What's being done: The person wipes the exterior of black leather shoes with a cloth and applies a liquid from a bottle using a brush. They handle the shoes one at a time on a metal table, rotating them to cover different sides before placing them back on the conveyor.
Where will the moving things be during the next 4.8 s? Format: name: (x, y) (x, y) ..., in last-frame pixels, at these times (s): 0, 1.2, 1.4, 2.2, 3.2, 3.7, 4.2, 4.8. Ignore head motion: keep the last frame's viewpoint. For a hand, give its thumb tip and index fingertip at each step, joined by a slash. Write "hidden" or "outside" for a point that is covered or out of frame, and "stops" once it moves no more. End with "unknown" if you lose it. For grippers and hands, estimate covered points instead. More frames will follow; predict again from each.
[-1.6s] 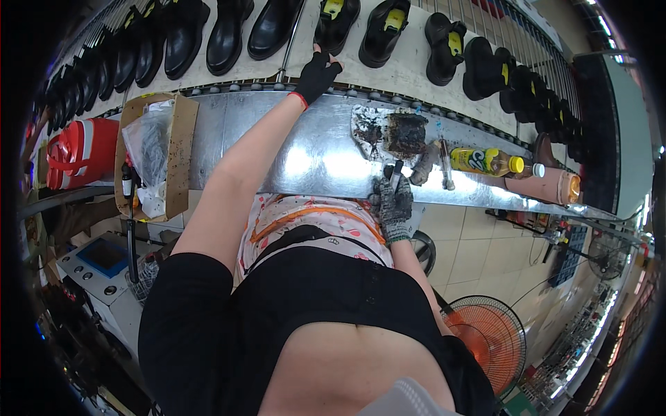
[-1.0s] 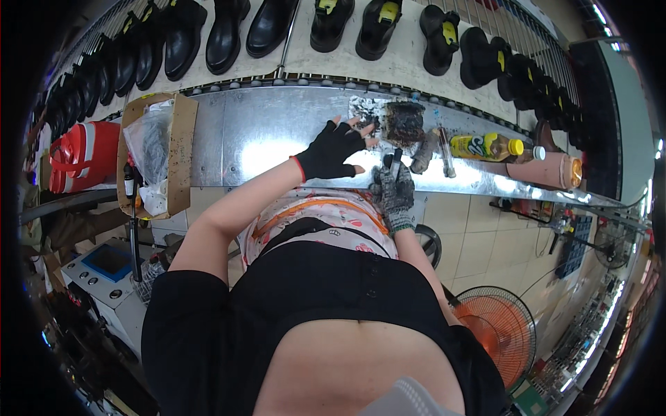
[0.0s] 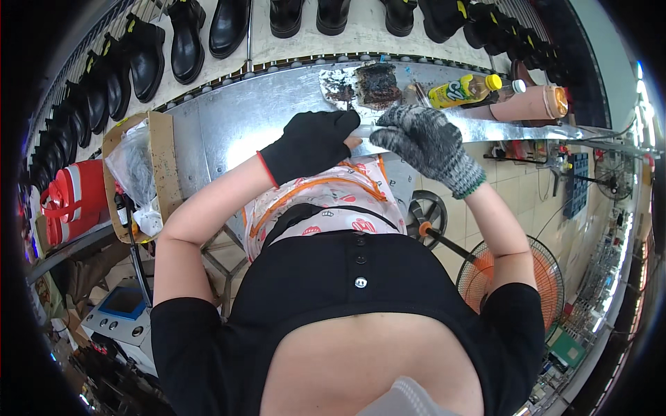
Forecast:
clear syringe barrel: (352, 135) (285, 137) (281, 87) (270, 119) (279, 119) (286, 138) (280, 97) (338, 124)
white syringe plunger: (370, 131) (443, 126) (381, 84) (352, 119) (352, 119) hidden hidden hidden
plastic bottle of black liquid: (499, 95) (499, 95) (499, 95) (499, 95) (471, 147) (337, 147) (359, 121) (390, 110)
white bottle cap: (518, 87) (518, 87) (518, 87) (518, 87) (521, 103) (310, 128) hidden hidden
left hand: (353, 147)/(348, 127) (277, 169)/(272, 131) (291, 99)/(282, 84) (287, 122)/(290, 117) (313, 125)/(325, 105) (310, 136)/(318, 116) (299, 111)/(296, 94) (345, 141)/(344, 125)
right hand: (378, 146)/(382, 128) (443, 182)/(429, 151) (391, 100)/(385, 77) (501, 107)/(516, 110) (486, 138)/(472, 119) (336, 187)/(332, 122) (354, 147)/(357, 96) (393, 120)/(374, 78)

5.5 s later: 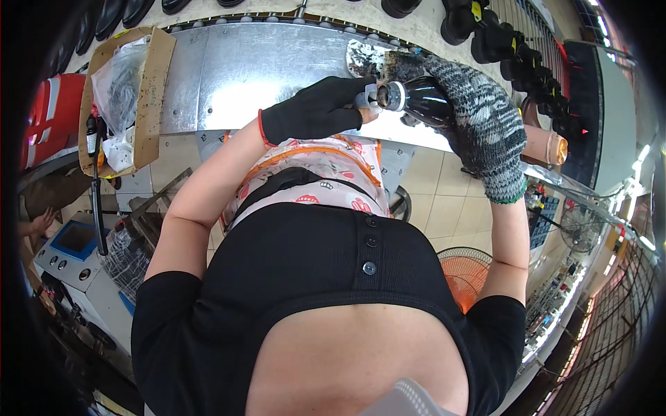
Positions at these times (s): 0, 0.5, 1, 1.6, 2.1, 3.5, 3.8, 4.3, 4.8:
clear syringe barrel: (367, 99) (370, 97) (371, 95) (371, 95) (373, 95) (375, 95) (380, 94) (379, 85) (357, 49)
plastic bottle of black liquid: (426, 101) (430, 100) (434, 101) (434, 101) (436, 102) (438, 102) (440, 103) (430, 105) (394, 102)
left hand: (374, 115)/(375, 100) (376, 113)/(376, 102) (378, 115)/(388, 85) (378, 116)/(390, 81) (379, 117)/(391, 83) (381, 116)/(396, 84) (381, 115)/(393, 83) (375, 105)/(398, 78) (377, 76)/(391, 62)
right hand: (441, 109)/(434, 67) (444, 109)/(440, 68) (439, 107)/(442, 65) (439, 108)/(441, 65) (439, 109)/(445, 66) (435, 112)/(437, 63) (429, 122)/(439, 68) (419, 125)/(433, 72) (364, 120)/(396, 77)

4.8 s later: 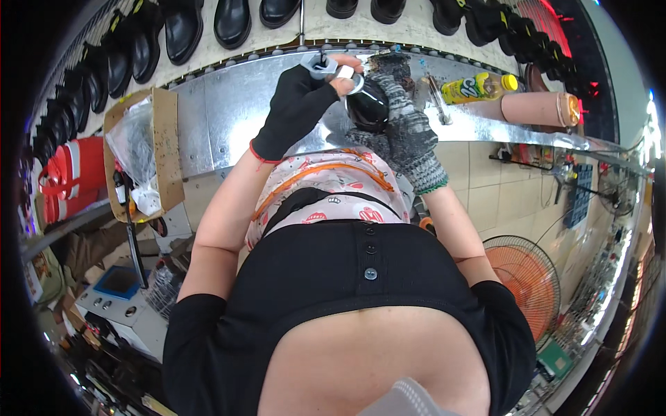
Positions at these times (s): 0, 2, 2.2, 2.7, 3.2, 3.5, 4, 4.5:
clear syringe barrel: (322, 67) (198, 103) (201, 98) (224, 95) (243, 101) (301, 93) (369, 86) (378, 91)
white syringe plunger: hidden (364, 107) (364, 107) (364, 107) (364, 121) (406, 102) (413, 102) (407, 101)
plastic bottle of black liquid: (367, 105) (538, 121) (503, 99) (508, 103) stops
white bottle cap: (346, 75) (587, 115) (540, 98) stops
left hand: (347, 86)/(358, 68) (235, 97)/(236, 74) (241, 93)/(242, 69) (263, 93)/(267, 74) (279, 100)/(287, 84) (321, 98)/(326, 101) (372, 101)/(357, 99) (376, 104)/(369, 94)
right hand: (355, 130)/(374, 81) (540, 115)/(558, 110) (504, 94)/(522, 95) (445, 130)/(452, 119) (365, 140)/(371, 124) (399, 122)/(407, 95) (400, 117)/(403, 100) (407, 116)/(410, 96)

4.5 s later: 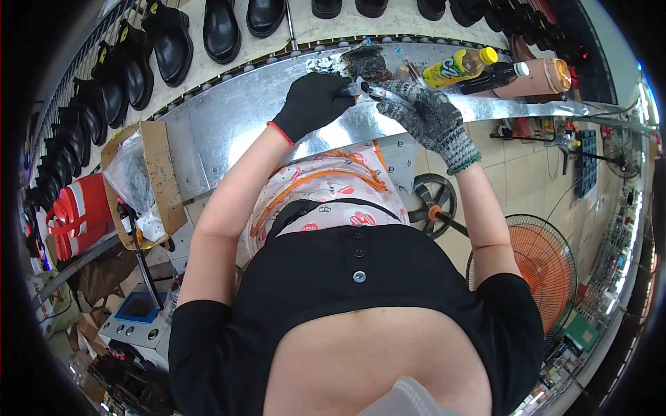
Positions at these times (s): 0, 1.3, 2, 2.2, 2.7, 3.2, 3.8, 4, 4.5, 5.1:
clear syringe barrel: (355, 88) (385, 108) (383, 111) (379, 108) (378, 108) (395, 114) (401, 92) (407, 101) (387, 109) (387, 102)
white syringe plunger: (380, 94) (387, 129) hidden hidden hidden (404, 130) hidden hidden hidden hidden
black leather ankle boot: (221, 29) (221, 29) (221, 29) (221, 29) (221, 6) (231, 105) (239, 114) (242, 117) stops
left hand: (354, 102)/(346, 93) (276, 5)/outside (286, 4)/outside (283, 1)/outside outside (245, 115)/(219, 100) (253, 128)/(224, 111) (255, 129)/(227, 113) (228, 114)/(222, 105) (203, 44)/(242, 45)
right hand: (385, 109)/(387, 88) (371, 132)/(380, 123) (368, 129)/(369, 124) (364, 131)/(366, 127) (367, 125)/(368, 121) (392, 133)/(398, 132) (417, 107)/(427, 103) (416, 120)/(427, 115) (392, 129)/(403, 127) (392, 118)/(404, 114)

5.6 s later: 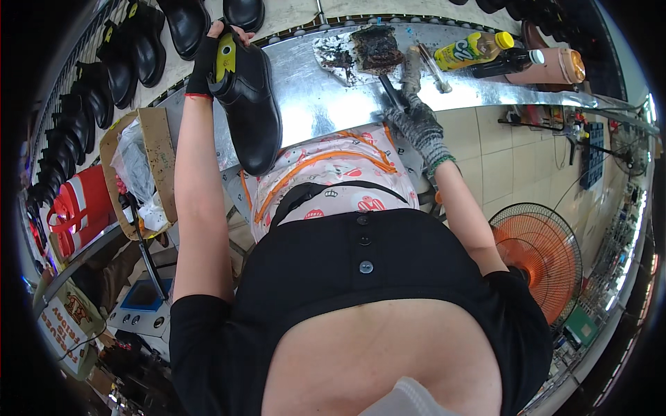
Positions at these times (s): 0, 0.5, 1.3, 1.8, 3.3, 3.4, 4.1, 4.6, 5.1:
clear syringe barrel: (390, 92) (387, 92) (383, 95) (362, 58) (276, 50) (271, 54) (269, 86) (286, 94) (304, 94)
white syringe plunger: hidden hidden hidden (401, 99) (338, 80) (329, 84) (314, 99) (328, 106) (343, 108)
black leather ankle boot: (248, 102) (248, 101) (225, 93) (232, 89) (223, 88) (217, 87) (202, 90) (213, 89) (229, 81)
left hand: (220, 22)/(240, 37) (216, 21)/(240, 37) (125, 95)/(183, 73) (133, 153)/(203, 105) (126, 118)/(187, 84) (122, 112)/(181, 80) (114, 101)/(151, 63) (122, 88)/(153, 60) (143, 73)/(165, 63)
right hand: (388, 111)/(399, 96) (387, 109)/(382, 109) (383, 114)/(391, 95) (398, 128)/(385, 69) (344, 93)/(304, 63) (331, 96)/(294, 68) (315, 107)/(287, 87) (335, 72)/(304, 92) (367, 66)/(319, 90)

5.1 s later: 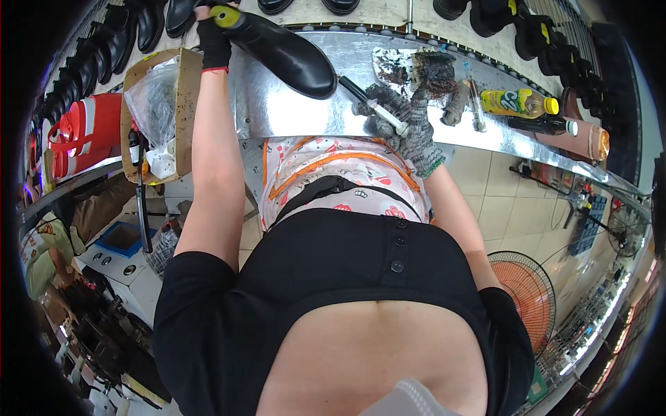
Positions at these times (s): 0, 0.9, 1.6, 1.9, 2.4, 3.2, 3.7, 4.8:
clear syringe barrel: (355, 90) (385, 70) (380, 78) (368, 91) (370, 110) (396, 138) (400, 142) (414, 117)
white syringe plunger: (388, 116) (403, 99) (396, 109) (387, 126) (404, 141) (427, 185) (439, 195) hidden
black leather ankle boot: (279, 52) (300, 68) (327, 86) (325, 88) (323, 93) (334, 88) (330, 75) outside
left hand: (196, 14)/(220, 12) (264, 61)/(226, 56) (307, 120)/(276, 85) (307, 133)/(274, 92) (307, 145)/(301, 126) (324, 123)/(321, 117) (297, 102)/(315, 95) outside
right hand: (424, 86)/(370, 92) (415, 85)/(409, 79) (388, 115)/(396, 88) (382, 126)/(378, 97) (435, 113)/(390, 119) (418, 186)/(409, 155) (436, 199)/(432, 161) (410, 133)/(419, 118)

